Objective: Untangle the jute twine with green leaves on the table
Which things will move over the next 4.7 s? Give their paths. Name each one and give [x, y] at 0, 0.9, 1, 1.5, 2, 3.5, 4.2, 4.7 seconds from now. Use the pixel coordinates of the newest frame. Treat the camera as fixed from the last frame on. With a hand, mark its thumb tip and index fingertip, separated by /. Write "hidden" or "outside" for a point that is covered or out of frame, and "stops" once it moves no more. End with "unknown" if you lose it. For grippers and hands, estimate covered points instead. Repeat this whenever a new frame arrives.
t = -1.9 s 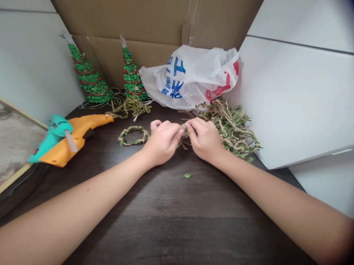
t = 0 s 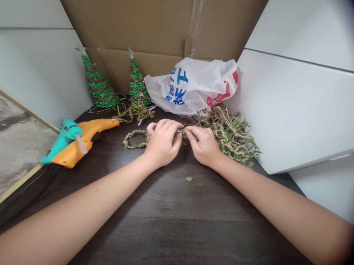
left hand: [180, 133]/[182, 130] [180, 134]/[182, 122] [180, 134]/[183, 123] [177, 132]/[180, 129] [175, 130]/[177, 128] [179, 131]/[178, 129] [178, 130]/[179, 133] [184, 136]/[183, 141]

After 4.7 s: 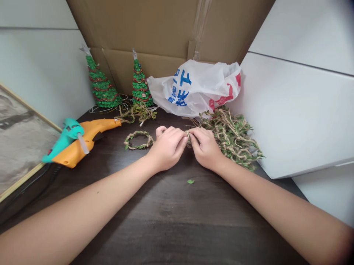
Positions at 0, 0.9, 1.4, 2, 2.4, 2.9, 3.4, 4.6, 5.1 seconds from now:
left hand: [186, 138]/[185, 143] [184, 137]/[186, 133] [183, 135]/[186, 131] [182, 134]/[184, 129] [183, 135]/[181, 139] [182, 134]/[180, 140] [185, 136]/[183, 139] [180, 132]/[183, 133] [186, 137]/[184, 142]
right hand: [189, 135]/[186, 138] [189, 135]/[190, 141] [189, 135]/[186, 137] [189, 135]/[187, 136] [190, 134]/[188, 140] [186, 138]/[187, 145] [192, 133]/[189, 136] [188, 137]/[185, 130] [188, 136]/[186, 138]

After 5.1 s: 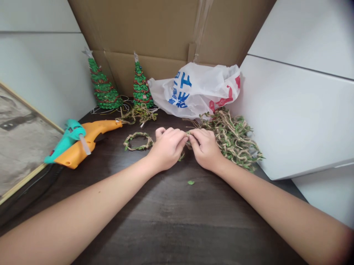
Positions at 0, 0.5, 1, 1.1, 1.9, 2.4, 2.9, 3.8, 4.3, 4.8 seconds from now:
left hand: [186, 138]/[185, 143] [184, 136]/[183, 138] [185, 136]/[185, 136] [184, 136]/[185, 133] [183, 137]/[184, 138] [184, 137]/[185, 137] [186, 138]/[183, 140] [186, 138]/[185, 137] [187, 139]/[182, 146] [185, 138]/[181, 146]
right hand: [189, 137]/[187, 139] [195, 138]/[198, 145] [191, 136]/[189, 140] [195, 133]/[193, 138] [187, 139]/[187, 138] [196, 140]/[194, 143] [202, 138]/[196, 140] [195, 132]/[193, 138] [193, 134]/[191, 137] [188, 141]/[191, 148]

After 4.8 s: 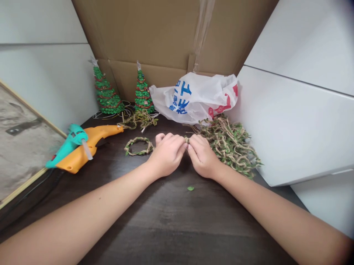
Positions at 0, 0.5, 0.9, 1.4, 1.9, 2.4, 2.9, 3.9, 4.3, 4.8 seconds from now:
jute twine strand with green leaves: [187, 142] [190, 147] [187, 147] [185, 150] [188, 147] [187, 148] [186, 149] [187, 145] stops
left hand: [185, 144]/[181, 151] [185, 143]/[182, 144] [185, 142]/[184, 144] [183, 140]/[182, 146] [185, 143]/[183, 147] [183, 141]/[184, 142] [182, 141]/[183, 144] [184, 144]/[183, 148] [182, 140]/[182, 143] [183, 139]/[183, 139]
right hand: [188, 146]/[191, 153] [198, 142]/[200, 153] [189, 143]/[186, 143] [187, 145]/[185, 149] [191, 141]/[190, 144] [192, 140]/[190, 136] [189, 142]/[188, 146] [186, 147]/[189, 154] [196, 138]/[195, 147] [197, 136]/[195, 144]

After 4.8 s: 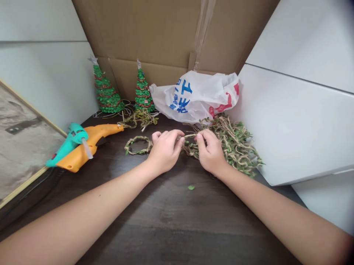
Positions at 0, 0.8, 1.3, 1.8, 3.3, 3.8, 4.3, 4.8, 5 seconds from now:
left hand: [183, 138]/[184, 137] [184, 139]/[185, 141] [186, 142]/[185, 146] [184, 142]/[183, 145] [186, 142]/[182, 149] [184, 141]/[183, 142] [182, 142]/[184, 140] stops
right hand: [198, 135]/[196, 143] [190, 142]/[189, 144] [190, 142]/[186, 142] [188, 144]/[188, 149] [197, 138]/[192, 139] [195, 137]/[192, 139] [189, 143]/[185, 145] [197, 136]/[193, 139] [196, 137]/[190, 139]

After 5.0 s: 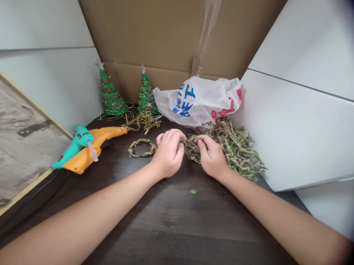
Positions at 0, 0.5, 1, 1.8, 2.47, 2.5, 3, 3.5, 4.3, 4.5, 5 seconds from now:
left hand: [181, 144]/[185, 143] [180, 139]/[182, 142] [184, 142]/[182, 146] [182, 140]/[181, 145] [181, 138]/[183, 140] [180, 138]/[183, 139] [183, 143]/[184, 141] [184, 141]/[184, 145] [189, 146]/[188, 150] [187, 146]/[186, 148] [187, 145]/[189, 138]
right hand: [199, 141]/[193, 143] [194, 144]/[193, 139] [193, 144]/[190, 141] [191, 146]/[189, 145] [193, 144]/[191, 136] [193, 144]/[190, 136] [197, 142]/[194, 142] [194, 144]/[191, 147] [191, 149]/[193, 156] [191, 149]/[194, 157] [194, 145]/[191, 150]

